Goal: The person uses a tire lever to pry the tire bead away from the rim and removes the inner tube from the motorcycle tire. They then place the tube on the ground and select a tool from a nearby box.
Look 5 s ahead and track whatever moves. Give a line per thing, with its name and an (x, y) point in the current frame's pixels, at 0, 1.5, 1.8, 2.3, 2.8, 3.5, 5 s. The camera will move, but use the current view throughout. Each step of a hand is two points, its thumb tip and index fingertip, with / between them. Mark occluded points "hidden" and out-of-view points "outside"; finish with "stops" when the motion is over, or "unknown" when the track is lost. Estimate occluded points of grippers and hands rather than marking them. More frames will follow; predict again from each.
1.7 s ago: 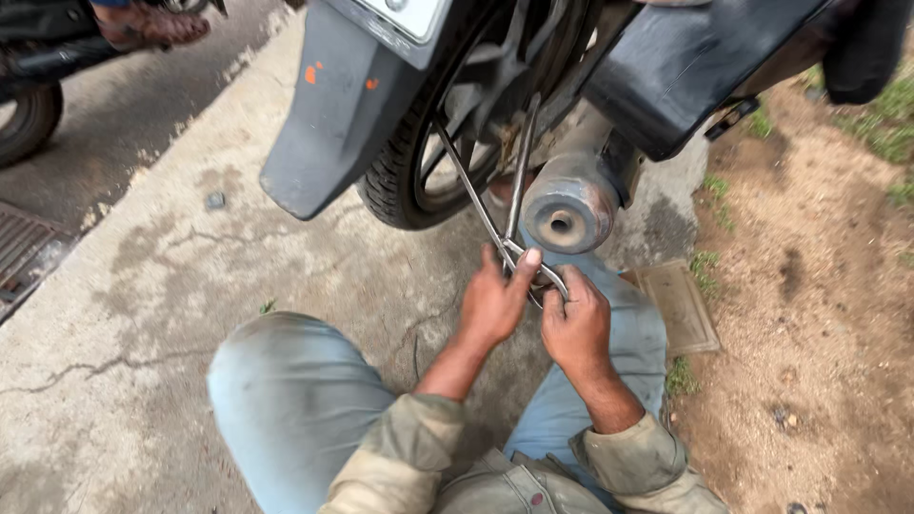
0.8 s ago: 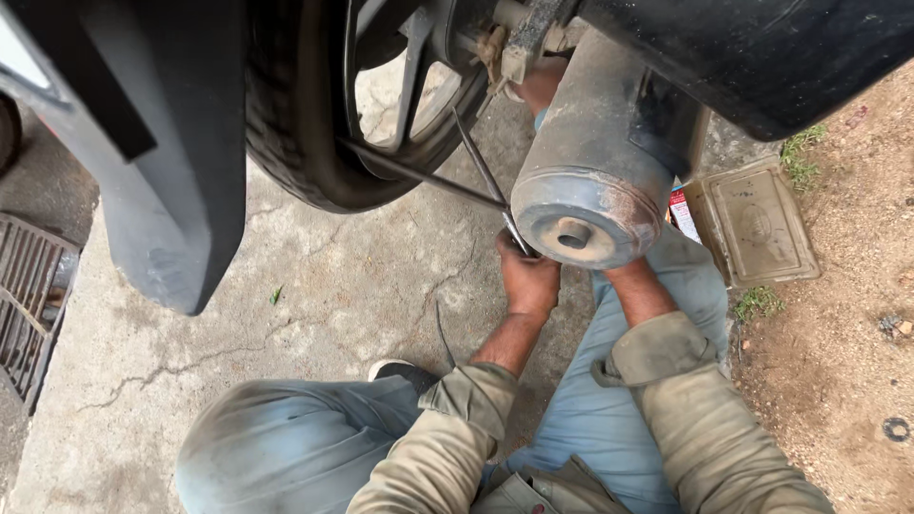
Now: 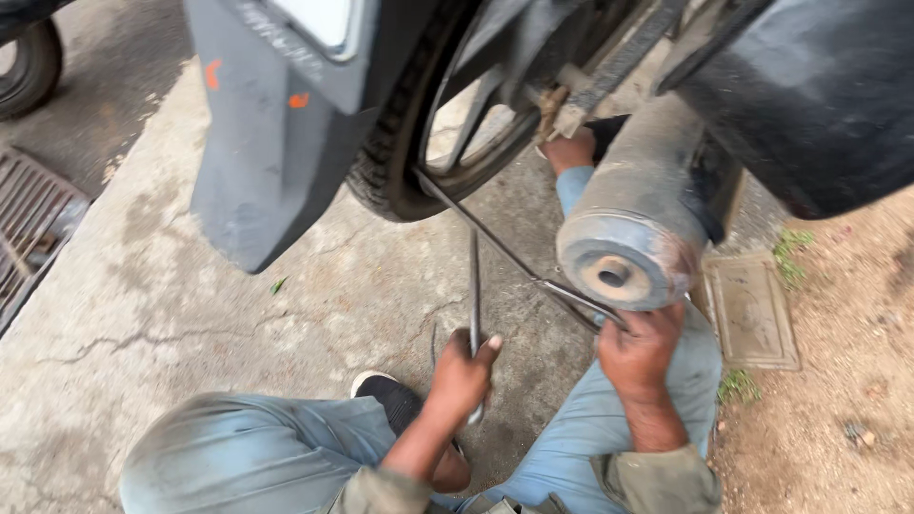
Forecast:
steel tire lever with hooked end: (476, 321) (444, 282) (447, 279) (472, 230) (499, 230) (498, 208) (524, 297)
thin tire lever with loop handle: (521, 267) (508, 266) (501, 256) (490, 253) (514, 280) (510, 205) (553, 147)
left hand: (498, 340)/(484, 349) (482, 303)/(493, 312) (488, 298)/(495, 308) (512, 231)/(525, 240) (606, 287)/(601, 265) (608, 241)/(601, 236) (555, 340)/(542, 363)
right hand: (613, 315)/(606, 289) (601, 311)/(595, 297) (597, 311)/(584, 299) (596, 302)/(580, 302) (613, 336)/(596, 330) (635, 231)/(639, 214) (595, 117)/(587, 123)

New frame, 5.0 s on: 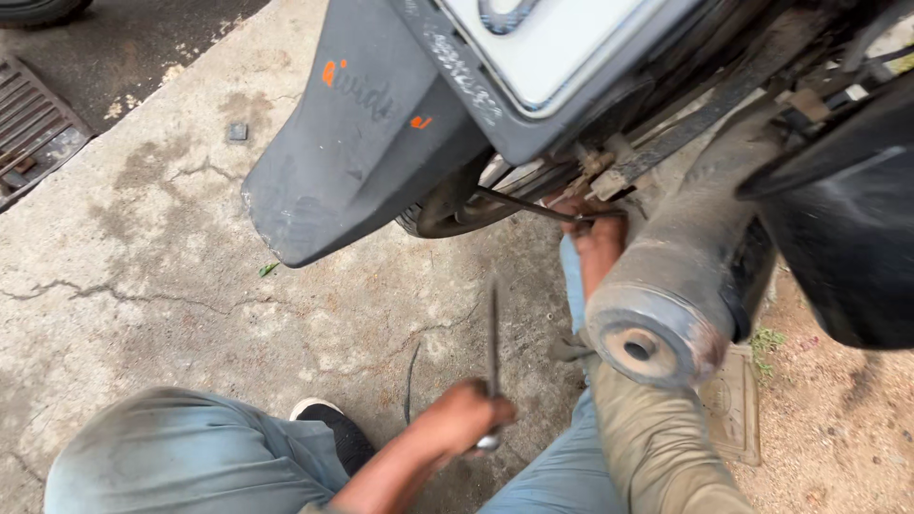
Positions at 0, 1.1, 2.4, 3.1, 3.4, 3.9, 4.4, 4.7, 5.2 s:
steel tire lever with hooked end: (494, 360) (391, 423) (432, 362) (454, 354) (516, 335) (520, 279) (527, 248) (507, 243) (500, 252)
thin tire lever with loop handle: (550, 213) (571, 216) (564, 225) (562, 219) (562, 234) (570, 237) (587, 233) (582, 227) (557, 225)
left hand: (515, 411)/(496, 431) (353, 503)/(352, 442) (444, 443)/(417, 383) (469, 415)/(437, 366) (576, 391)/(594, 405) (570, 303)/(572, 296) (570, 252)/(564, 248) (538, 249)/(523, 256) (540, 271)/(528, 280)
right hand: (595, 197)/(586, 200) (631, 191)/(592, 172) (632, 197)/(585, 178) (638, 199)/(591, 179) (629, 200)/(584, 179) (634, 208)/(589, 180) (631, 205)/(588, 181) (631, 199)/(589, 175) (616, 185)/(588, 181)

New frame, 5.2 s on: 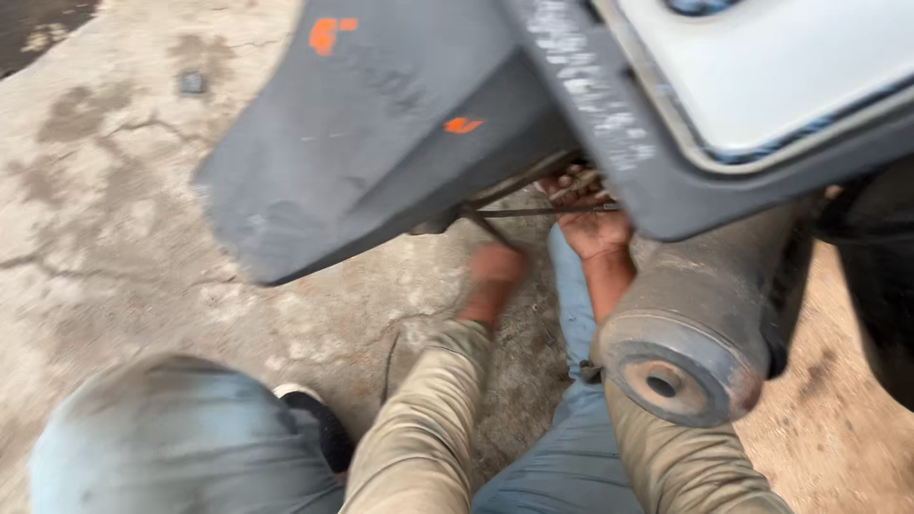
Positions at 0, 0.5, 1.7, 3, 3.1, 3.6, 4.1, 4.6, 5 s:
steel tire lever with hooked end: (493, 233) (515, 239) (423, 459) (490, 356) (487, 340) (516, 274) (509, 201) (483, 211) (463, 205)
thin tire lever with loop handle: (564, 210) (590, 204) (569, 225) (570, 219) (567, 218) (557, 207) (568, 195) (575, 206) (577, 206)
left hand: (533, 255)/(519, 262) (554, 266)/(539, 267) outside/(416, 469) (514, 426)/(467, 348) (511, 413)/(468, 340) (588, 349)/(596, 352) (548, 240)/(545, 233) (506, 227)/(490, 241) (477, 243)/(460, 252)
right hand: (628, 174)/(601, 167) (625, 166)/(593, 160) (639, 187)/(602, 169) (632, 177)/(591, 164) (631, 178)/(591, 165) (626, 176)/(586, 161) stops

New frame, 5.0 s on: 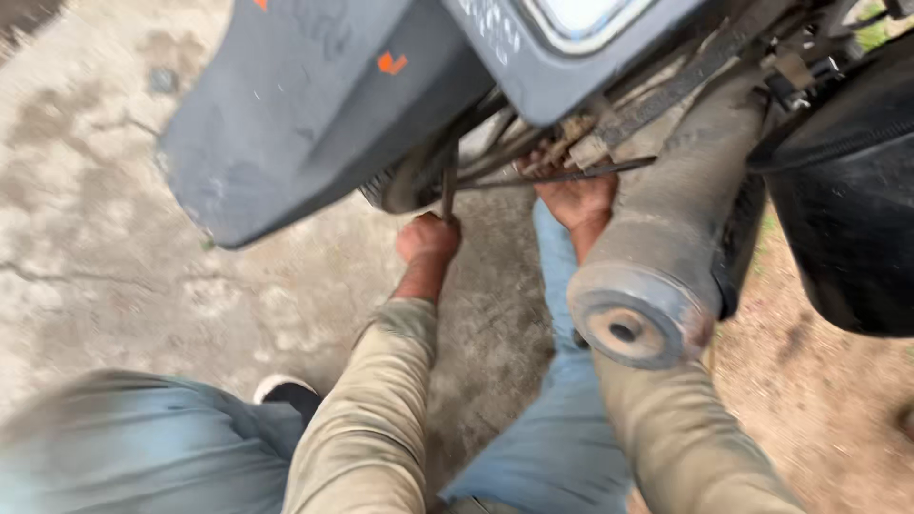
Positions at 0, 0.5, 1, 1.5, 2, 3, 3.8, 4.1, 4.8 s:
steel tire lever with hooked end: (448, 188) (491, 192) (480, 216) (456, 215) (434, 333) (361, 325) (487, 274) (493, 303) (495, 312)
thin tire lever with loop handle: (557, 177) (555, 190) (557, 203) (555, 187) (528, 198) (527, 206) stops
left hand: (465, 225)/(449, 235) (486, 228)/(472, 246) (447, 245)/(445, 258) (393, 291)/(391, 291) outside/(382, 507) (350, 406)/(353, 343) (524, 353)/(530, 334) (519, 355)/(539, 349) (559, 310)/(575, 337)
right hand: (601, 142)/(564, 132) (606, 170)/(573, 179) (567, 188)/(546, 187) (556, 186)/(544, 181) (539, 187)/(529, 180) (513, 65)/(524, 29) (503, 226)/(497, 202) (551, 413)/(526, 373) (530, 441)/(556, 386)

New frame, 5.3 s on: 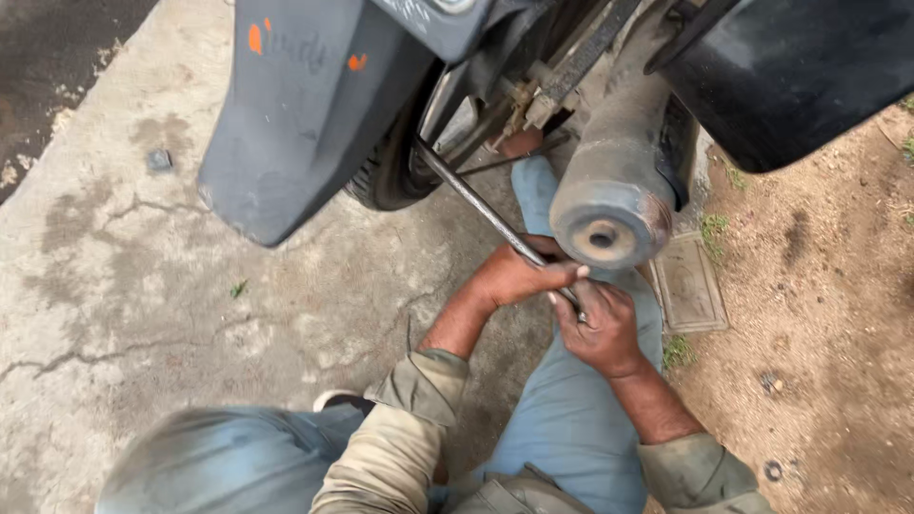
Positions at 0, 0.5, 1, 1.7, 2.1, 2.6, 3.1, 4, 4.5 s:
steel tire lever with hooked end: (503, 228) (516, 229) (499, 222) (495, 172) (475, 208) (464, 219) (489, 272) (494, 319) (468, 326)
motorcycle rear wheel with black tire: (436, 128) (436, 128) (436, 128) (436, 128) (436, 128) (436, 128) (436, 128) (445, 127) (448, 154)
left hand: (582, 278)/(573, 273) (322, 132)/(289, 111) (334, 136)/(320, 125) (364, 162)/(335, 148) (379, 161)/(357, 144) (369, 160)/(355, 144) (344, 150)/(336, 137) (349, 162)/(346, 153) (354, 181)/(339, 156)
right hand: (555, 296)/(568, 294) (557, 296)/(569, 276) (556, 279)/(556, 269) (515, 180)/(520, 165) (472, 240)/(475, 242) (455, 270)/(454, 272) (473, 266)/(468, 266) (476, 315)/(477, 318) (466, 315)/(452, 316)

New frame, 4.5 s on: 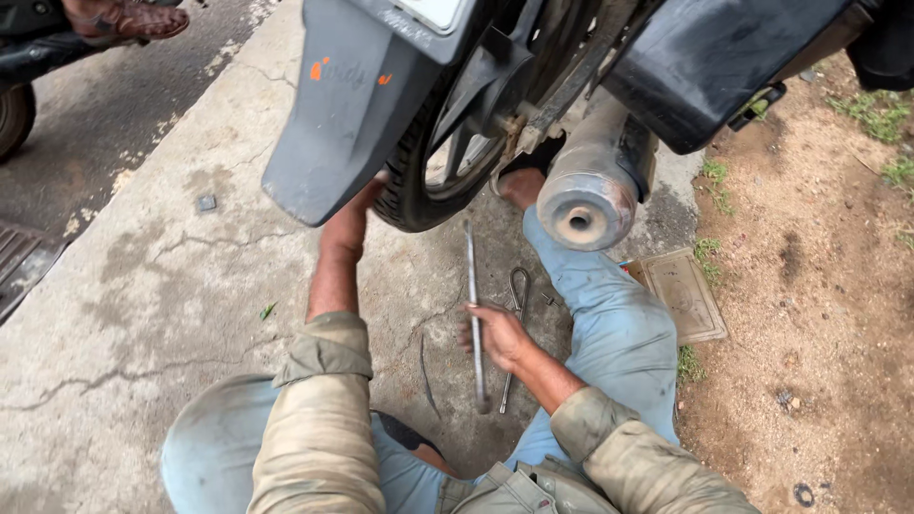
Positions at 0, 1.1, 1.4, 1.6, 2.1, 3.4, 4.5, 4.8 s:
steel tire lever with hooked end: (476, 317) (412, 300) (388, 289) (439, 262) (421, 280) (470, 232) (443, 305) (432, 293)
motorcycle rear wheel with black tire: (450, 136) (398, 147) (408, 147) (400, 145) (406, 132) (452, 134) (417, 156) (421, 147)
left hand: (378, 179)/(366, 164) (416, 199)/(385, 172) (412, 190)/(391, 170) (405, 201)/(386, 169) (407, 204)/(379, 152) (403, 177)/(373, 149) (410, 206)/(372, 157) (412, 198)/(378, 165)
right hand: (473, 306)/(461, 309) (420, 246)/(397, 273) (408, 222)/(384, 251) (421, 212)/(411, 249) (410, 268)/(409, 284) (461, 264)/(467, 263) (459, 356)/(450, 379) (433, 339)/(427, 351)

